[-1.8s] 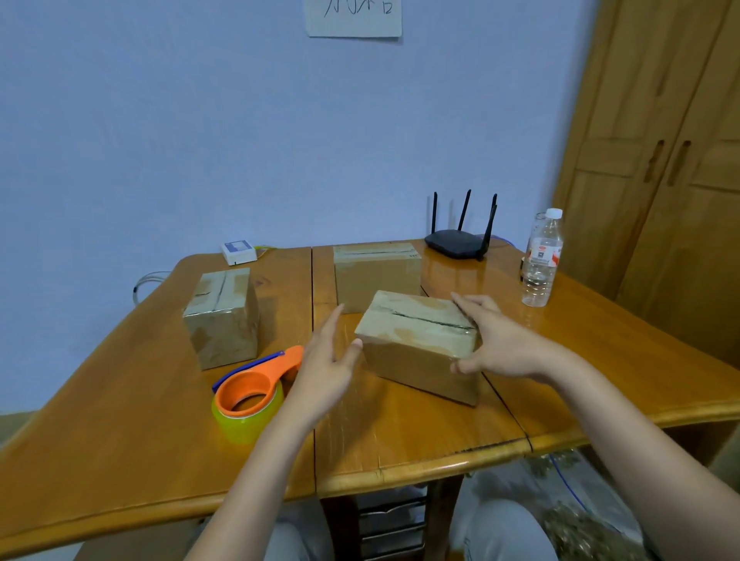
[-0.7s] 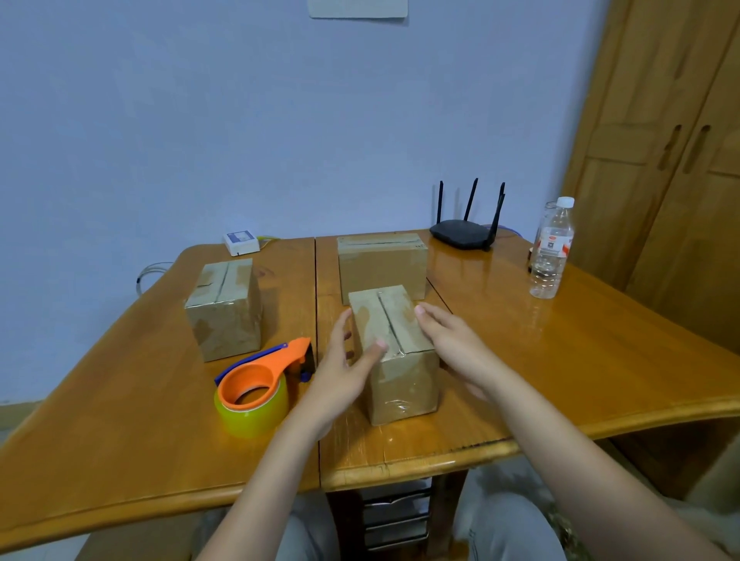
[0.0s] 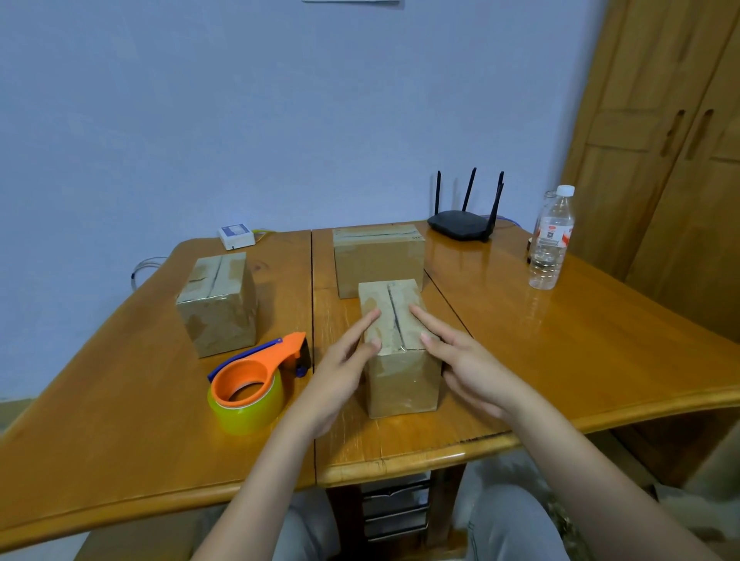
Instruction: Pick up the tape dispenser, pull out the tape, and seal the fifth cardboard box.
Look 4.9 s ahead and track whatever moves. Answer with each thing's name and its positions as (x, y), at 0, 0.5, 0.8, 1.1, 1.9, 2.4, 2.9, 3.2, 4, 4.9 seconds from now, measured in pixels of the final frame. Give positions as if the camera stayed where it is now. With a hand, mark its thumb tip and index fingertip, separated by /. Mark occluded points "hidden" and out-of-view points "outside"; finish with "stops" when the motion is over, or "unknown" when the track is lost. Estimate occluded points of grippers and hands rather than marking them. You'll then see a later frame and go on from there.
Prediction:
orange tape dispenser with yellow-green roll: (253, 384) (253, 384) (256, 385) (256, 393) (254, 397) (264, 392) (243, 387) (218, 388) (208, 383) (254, 339)
left hand: (381, 333)/(381, 304) (303, 329)/(321, 303) (250, 381)/(256, 349) (265, 379)/(257, 373) (258, 407)/(282, 387) (261, 381)/(282, 365) (254, 399)/(276, 369) (213, 406)/(259, 376) (208, 373)/(230, 362) (220, 325)/(258, 299)
right hand: (412, 327)/(405, 303) (391, 308)/(382, 270) (322, 319)/(307, 313) (331, 303)/(319, 301) (314, 346)/(332, 344) (343, 341)/(360, 340) (376, 316)/(391, 314) (398, 312)/(412, 310) (418, 307)/(408, 311) (454, 324)/(453, 324)

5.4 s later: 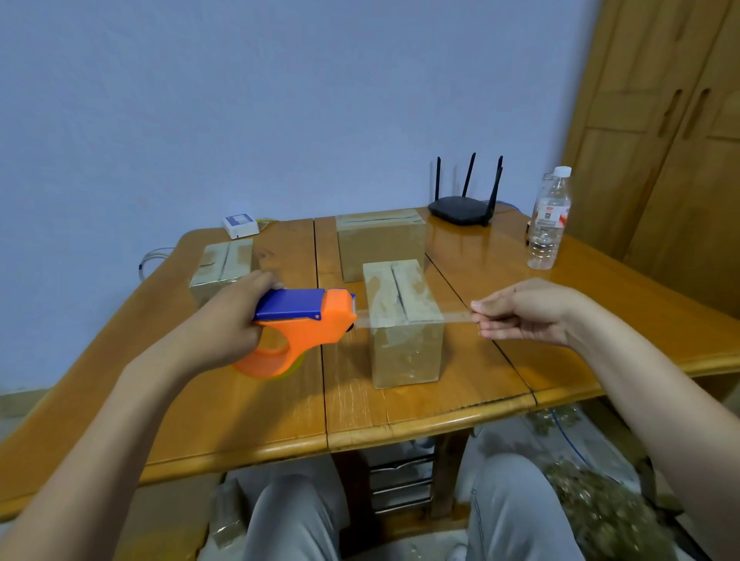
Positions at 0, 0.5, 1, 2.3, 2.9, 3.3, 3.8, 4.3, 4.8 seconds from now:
right hand: (472, 312)/(470, 313) (466, 305)/(466, 309) (464, 319)/(462, 321) (438, 290)/(427, 285) (369, 319)/(372, 316) (367, 326)/(373, 319) (368, 333)/(376, 320) (371, 333)/(379, 322) (380, 336)/(379, 322)

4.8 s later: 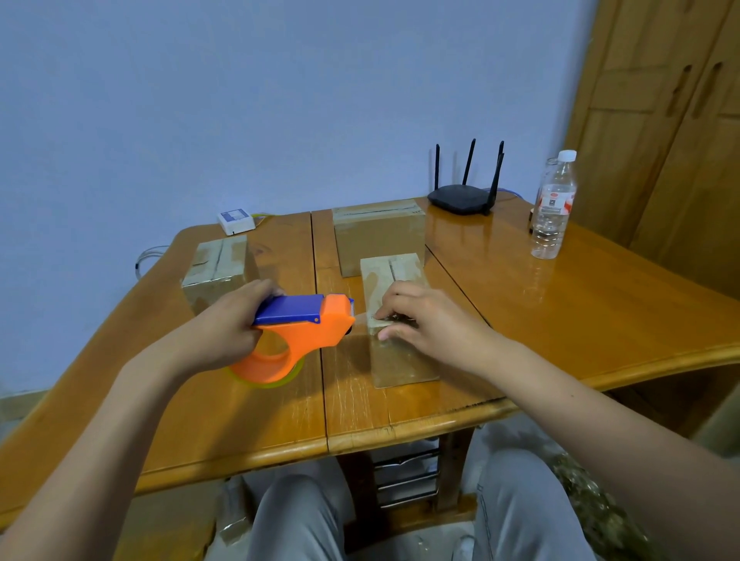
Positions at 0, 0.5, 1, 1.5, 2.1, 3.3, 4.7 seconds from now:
left hand: (254, 325)/(288, 306) (253, 325)/(288, 307) (257, 324)/(290, 305) (252, 324)/(288, 306) (252, 325)/(287, 306) (254, 324)/(289, 306) (247, 336)/(276, 317)
right hand: (379, 335)/(378, 320) (398, 327)/(386, 314) (415, 325)/(399, 303) (433, 324)/(416, 299) (455, 265)/(451, 266) (454, 309)/(462, 284) (372, 336)/(350, 309)

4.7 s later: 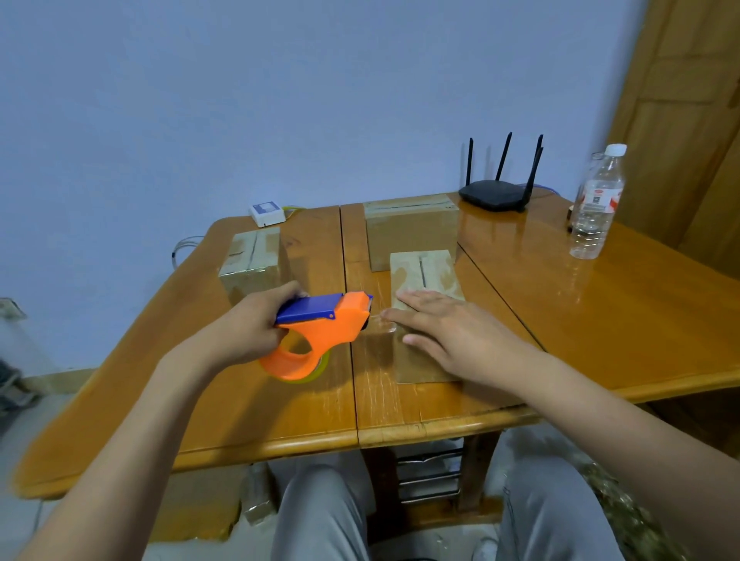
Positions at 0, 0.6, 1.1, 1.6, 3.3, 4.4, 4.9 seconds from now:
orange tape dispenser with yellow-green roll: (310, 332) (301, 331) (287, 342) (338, 334) (283, 319) (299, 355) (299, 355)
left hand: (281, 326)/(309, 309) (264, 327)/(295, 309) (250, 321)/(286, 311) (325, 295)/(342, 283) (258, 304)/(258, 304) (397, 343)/(390, 303) (382, 336)/(378, 327)
right hand: (405, 332)/(383, 303) (407, 332)/(383, 307) (407, 330)/(381, 303) (406, 328)/(377, 304) (404, 328)/(377, 300) (403, 327)/(392, 279) (402, 327)/(391, 280)

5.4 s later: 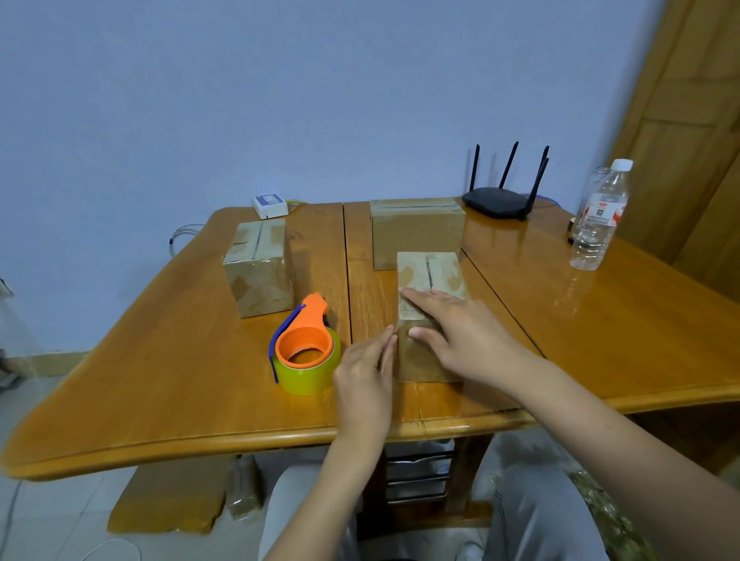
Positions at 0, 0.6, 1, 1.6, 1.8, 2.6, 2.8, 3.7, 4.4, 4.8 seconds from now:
small cardboard box: (431, 317) (431, 317) (431, 317) (431, 317) (431, 317) (431, 317) (431, 317) (435, 318) (429, 315) (442, 330)
left hand: (395, 347)/(390, 329) (400, 349)/(396, 329) (393, 332)/(394, 320) (396, 334)/(398, 333) (403, 328)/(401, 333) (419, 326)/(416, 303) (416, 325)/(413, 303) (421, 308)/(423, 293) (475, 322)/(422, 284) (448, 346)/(433, 300)
right hand: (408, 324)/(398, 278) (410, 324)/(398, 280) (408, 324)/(398, 280) (410, 324)/(397, 283) (409, 322)/(396, 281) (449, 317)/(455, 285) (448, 329)/(450, 297) (446, 316)/(450, 287) (490, 265)/(476, 261) (473, 329)/(419, 261)

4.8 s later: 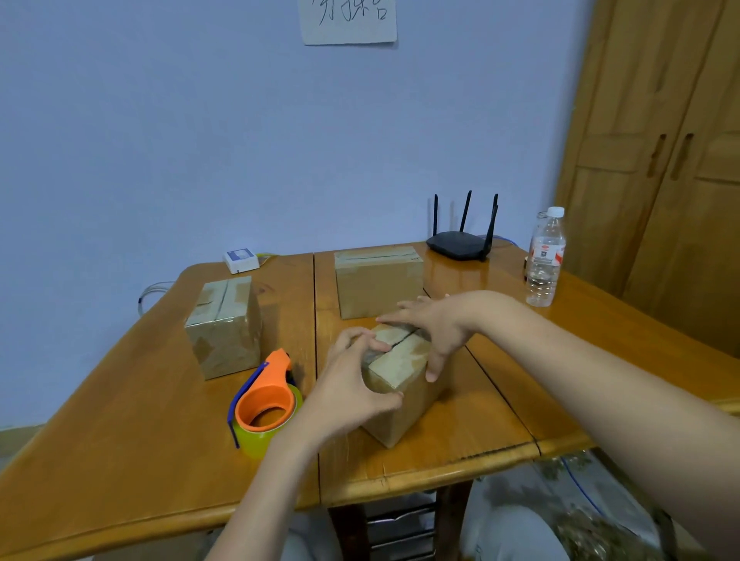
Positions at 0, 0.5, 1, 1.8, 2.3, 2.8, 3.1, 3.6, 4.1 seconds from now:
small cardboard box: (402, 379) (393, 369) (402, 372) (392, 336) (386, 343) (393, 345) (385, 362) stops
left hand: (404, 397)/(389, 351) (333, 341)/(327, 325) (415, 390)/(409, 356) (398, 344)/(383, 302) (384, 343)/(365, 324) (388, 355)/(335, 349) (382, 365)/(368, 335) (368, 369)/(369, 351) (369, 361)/(369, 347)
right hand: (429, 377)/(376, 313) (412, 365)/(397, 310) (415, 352)/(401, 338) (401, 323)/(393, 309) (427, 284)/(425, 265) (412, 319)/(415, 331) (398, 354)/(406, 326) (404, 372)/(398, 337) (397, 342)/(397, 328)

